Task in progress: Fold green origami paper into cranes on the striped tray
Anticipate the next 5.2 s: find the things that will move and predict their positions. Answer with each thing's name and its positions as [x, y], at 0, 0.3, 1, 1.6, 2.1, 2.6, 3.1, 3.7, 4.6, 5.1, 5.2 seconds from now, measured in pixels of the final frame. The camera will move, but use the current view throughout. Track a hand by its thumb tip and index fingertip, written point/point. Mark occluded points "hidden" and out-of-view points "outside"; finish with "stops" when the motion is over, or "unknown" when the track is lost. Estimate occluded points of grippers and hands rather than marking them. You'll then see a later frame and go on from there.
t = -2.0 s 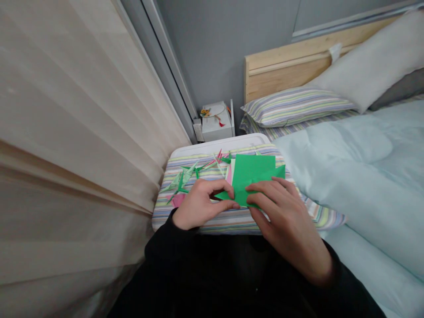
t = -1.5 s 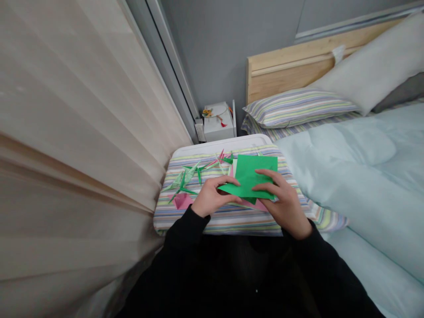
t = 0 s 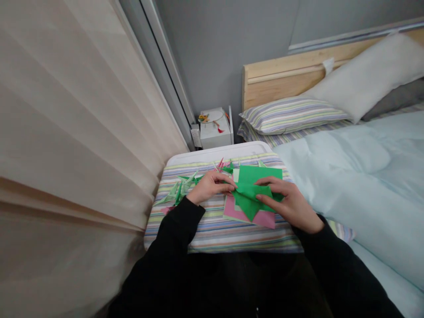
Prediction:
partly folded green origami paper: [252, 200] [251, 200] [249, 196] [246, 196] [244, 191] [242, 189] [241, 188] [241, 190] [238, 189] [236, 193] [236, 198]
left hand: [237, 191]/[237, 189] [239, 191]/[237, 189] [237, 184]/[226, 184] [236, 183]/[229, 182] [235, 185]/[232, 185] [233, 182]/[224, 182] [232, 181]/[223, 176] [226, 176]/[223, 175] [226, 178]/[224, 177] [225, 176]/[221, 182] [226, 178]/[222, 183]
right hand: [257, 196]/[263, 203] [249, 197]/[252, 199] [249, 187]/[258, 192] [246, 185]/[251, 194] [241, 184]/[246, 189] [240, 182]/[247, 186] [240, 181]/[246, 186] [241, 181]/[248, 186] [239, 184]/[247, 189] [236, 188]/[244, 191] [233, 194]/[241, 191]

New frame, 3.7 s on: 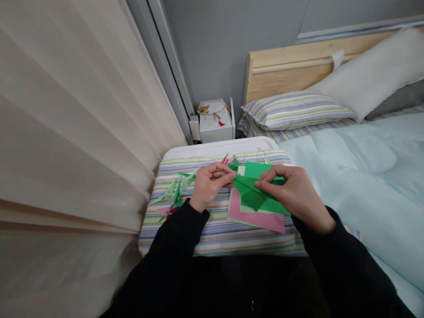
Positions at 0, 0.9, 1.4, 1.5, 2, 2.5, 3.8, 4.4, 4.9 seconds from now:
partly folded green origami paper: [254, 192] [250, 191] [248, 195] [248, 201] [251, 216] [249, 214] [249, 217] [246, 217] [243, 213]
left hand: [236, 175]/[232, 174] [237, 177]/[233, 175] [236, 175]/[229, 181] [237, 178]/[230, 182] [244, 186]/[235, 189] [244, 182]/[235, 190] [238, 176]/[235, 182] [242, 180]/[237, 182] [240, 177]/[231, 182]
right hand: [254, 182]/[262, 187] [252, 185]/[260, 191] [248, 189]/[257, 193] [246, 196]/[254, 193] [241, 195]/[249, 203] [242, 195]/[247, 202] [241, 199]/[249, 207] [241, 198]/[247, 205] [237, 195]/[247, 206]

